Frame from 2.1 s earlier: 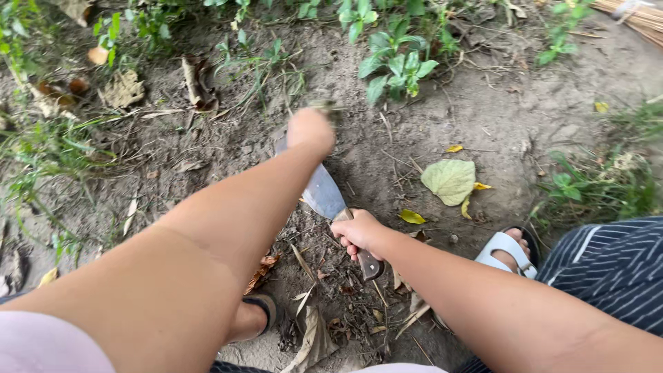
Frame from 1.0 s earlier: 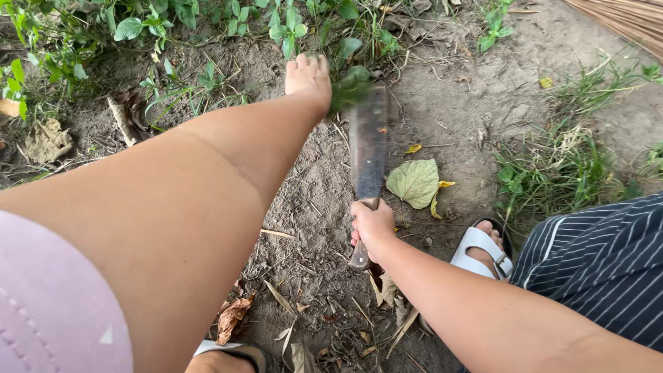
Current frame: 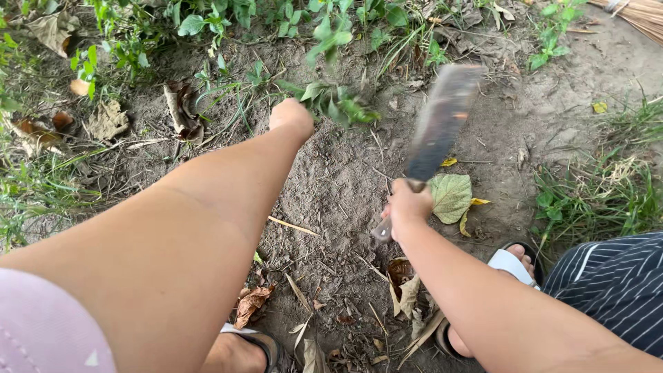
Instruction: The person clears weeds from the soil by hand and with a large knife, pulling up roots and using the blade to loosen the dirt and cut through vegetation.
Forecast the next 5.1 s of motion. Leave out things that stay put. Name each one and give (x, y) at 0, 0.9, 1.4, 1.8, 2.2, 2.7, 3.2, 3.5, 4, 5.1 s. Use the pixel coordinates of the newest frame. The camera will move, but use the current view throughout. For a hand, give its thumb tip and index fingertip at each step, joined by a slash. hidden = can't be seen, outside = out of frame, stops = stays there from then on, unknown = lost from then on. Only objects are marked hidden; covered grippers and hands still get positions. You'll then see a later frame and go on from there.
large knife with wooden handle: (430, 148) (403, 185) (414, 201) (406, 218) (406, 218) (406, 218) (416, 196) (411, 206) (406, 208) (400, 211)
broad-leaved green weed: (334, 104) (355, 179) (355, 179) (329, 213) (394, 201) (475, 157) (430, 205) (431, 201) (655, 209) hidden
pale green heart-shaped leaf: (450, 197) (450, 197) (450, 197) (450, 197) (450, 197) (450, 197) (463, 201) (472, 204) (488, 209) (500, 201)
left hand: (300, 115)/(299, 114) (339, 142)/(358, 105) (358, 156)/(355, 152) (291, 166)/(298, 172) (397, 158)/(388, 161) (442, 175)/(434, 157) (396, 223)/(386, 207) (376, 239)/(373, 224) (325, 227)/(320, 210) (249, 273)/(241, 273)
right hand: (388, 187)/(398, 187) (381, 225)/(387, 228) (382, 228)/(387, 230) (360, 200)/(395, 199) (400, 150)/(379, 150) (492, 127)/(478, 125) (438, 174)/(455, 155) (518, 152)/(541, 149) (533, 162)/(561, 165) (369, 238)/(385, 228)

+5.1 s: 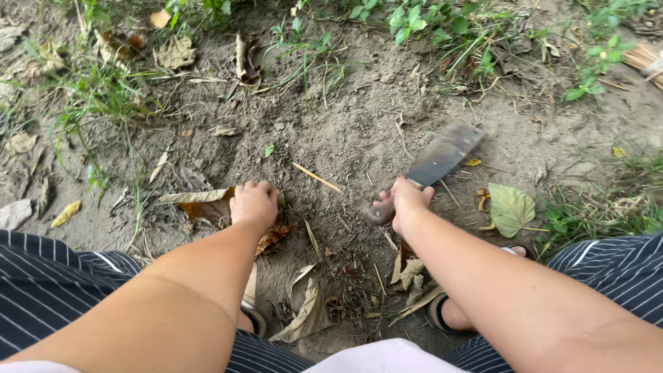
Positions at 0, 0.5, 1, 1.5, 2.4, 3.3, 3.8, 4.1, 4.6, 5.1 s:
large knife with wooden handle: (430, 169) (369, 156) (358, 146) (390, 118) (381, 106) (481, 90) (443, 101) (509, 93) (489, 74) (412, 122)
bunch of thin-stemmed leafy weeds: hidden hidden hidden hidden hidden (378, 24) (378, 77) (377, 79) (313, 75) (356, 95)
crumpled dark gray leaf: hidden (355, 190) (348, 176) (341, 162) stops
left hand: (280, 191)/(270, 191) (362, 141)/(354, 166) (349, 151)/(353, 159) (344, 79)/(343, 73) (326, 68)/(324, 69) (406, 45)/(405, 43) (397, 80)/(398, 82) (392, 83)/(393, 84) (345, 68)/(339, 83) (393, 94)/(386, 108)
right hand: (394, 190)/(408, 188) (367, 184)/(372, 178) (361, 168)/(351, 177) (381, 147)/(382, 148) (366, 138)/(371, 146) (436, 116)/(432, 128) (422, 126)/(426, 136) (466, 102)/(463, 116) (454, 99)/(451, 110) (394, 146)/(396, 156)

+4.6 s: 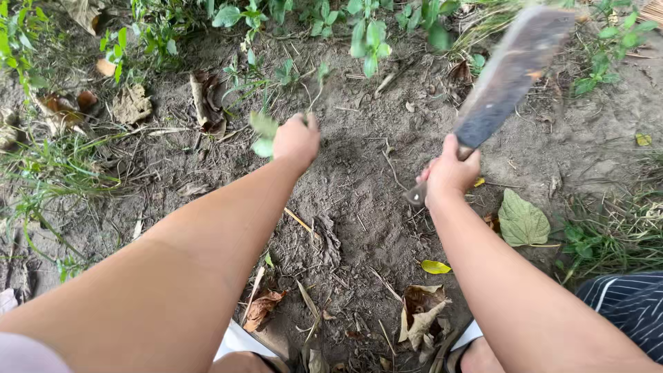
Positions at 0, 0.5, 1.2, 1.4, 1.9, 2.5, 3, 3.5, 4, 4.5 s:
large knife with wooden handle: (491, 104) (403, 169) (434, 174) (440, 171) (367, 169) (357, 121) (378, 99) (321, 199) (384, 246) (369, 223)
bunch of thin-stemmed leafy weeds: (276, 130) (327, 154) (284, 77) (298, 106) (258, 71) (288, 108) (291, 110) (258, 159) (403, 117) outside
left hand: (310, 114)/(308, 128) (374, 144)/(369, 157) (328, 90)/(325, 87) (316, 116)/(309, 123) (259, 93)/(258, 71) (276, 117)/(274, 127) (276, 125)/(275, 130) (252, 168)/(253, 174) (425, 154)/(419, 153) (576, 188)/(528, 103)
right hand: (450, 135)/(449, 146) (388, 197)/(393, 205) (406, 194)/(409, 206) (410, 188)/(412, 203) (356, 202)/(364, 213) (341, 152)/(349, 158) (353, 128)/(359, 137) (327, 224)/(338, 230) (379, 267)/(391, 277) (390, 266)/(396, 281)

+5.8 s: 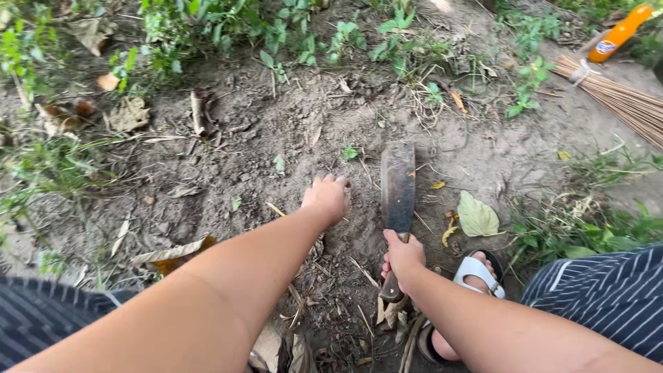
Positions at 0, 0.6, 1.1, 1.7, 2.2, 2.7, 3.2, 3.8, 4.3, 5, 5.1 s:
large knife with wooden handle: (398, 212) (419, 210) (414, 209) (412, 204) (378, 187) (398, 168) (410, 165) (465, 136) (422, 159) (419, 183) (419, 176)
clump of dry grass and roots: (425, 57) (425, 57) (425, 57) (425, 57) (425, 57) (425, 57) (425, 57) (393, 89) (364, 76) (566, 194) (566, 194)
left hand: (347, 201)/(347, 186) (351, 169)/(355, 156) (442, 148)/(445, 132) (364, 204)/(368, 190) (328, 207)/(329, 187) (357, 164)/(363, 145) (392, 127)/(408, 115) (371, 105)/(372, 105) (340, 89)/(339, 89) (462, 155)/(468, 141) (409, 153)/(412, 145)
right hand: (387, 230)/(391, 241) (395, 224)/(395, 238) (391, 220)/(384, 238) (389, 213)/(383, 227) (363, 195)/(363, 211) (383, 177)/(384, 187) (396, 177)/(395, 189) (424, 147)/(418, 158) (399, 172)/(400, 181) (404, 183)/(399, 198) (400, 187)/(398, 197)

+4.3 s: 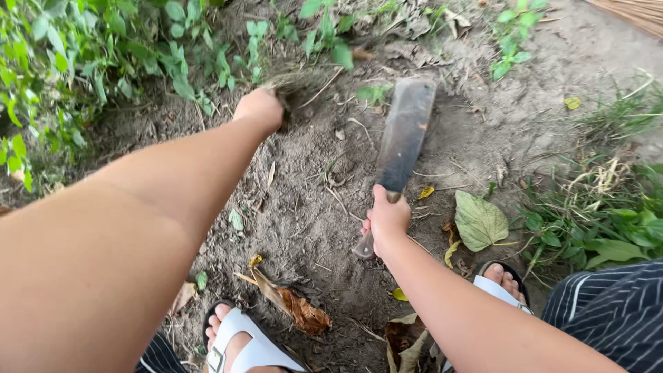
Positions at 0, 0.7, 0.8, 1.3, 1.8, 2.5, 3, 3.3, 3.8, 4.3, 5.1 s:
large knife with wooden handle: (398, 164) (401, 194) (399, 187) (328, 221) (300, 278) (256, 316) (267, 310) (273, 311) (276, 309) stops
clump of dry grass and roots: (290, 88) (591, 180) (591, 180) hidden hidden hidden hidden hidden hidden hidden hidden
left hand: (275, 98)/(275, 96) (445, 153)/(447, 131) (379, 165)/(380, 152) (243, 275)/(236, 259) (237, 311)/(230, 287) (166, 236)/(162, 215) (146, 208)/(145, 213) (143, 227)/(140, 229) (152, 213)/(156, 209) (148, 220)/(147, 218) (151, 214)/(153, 208)
right hand: (374, 188)/(378, 197) (384, 200)/(382, 217) (379, 206)/(381, 217) (309, 245)/(313, 258) (296, 300)/(310, 305) (268, 355)/(279, 351) (282, 354)/(294, 356) (288, 352)/(299, 356) (293, 356)/(303, 356) stops

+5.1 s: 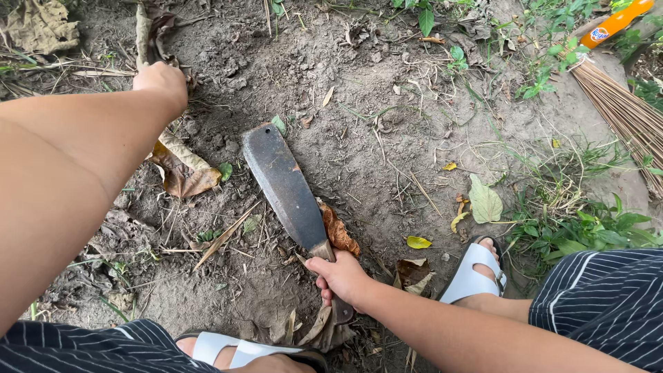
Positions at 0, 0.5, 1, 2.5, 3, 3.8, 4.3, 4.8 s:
large knife with wooden handle: (300, 216) (305, 219) (283, 225) (356, 191) (320, 208) (211, 224) (320, 175) (277, 186)
large curled yellow-brown leaf: (184, 168) (184, 168) (184, 168) (384, 120) (402, 116) stops
left hand: (170, 94)/(171, 90) (191, 103)/(175, 111) (420, 178)/(390, 173) (201, 252)/(170, 230) (234, 235)/(211, 212) (175, 212)/(138, 200) (224, 208)/(212, 186) (263, 210)/(252, 191)
right hand: (308, 264)/(314, 270) (310, 264)/(318, 272) (301, 274)/(305, 275) (350, 234)/(358, 229) (328, 248)/(338, 240) (251, 254)/(256, 237) (332, 214)/(342, 198) (290, 224)/(295, 220)

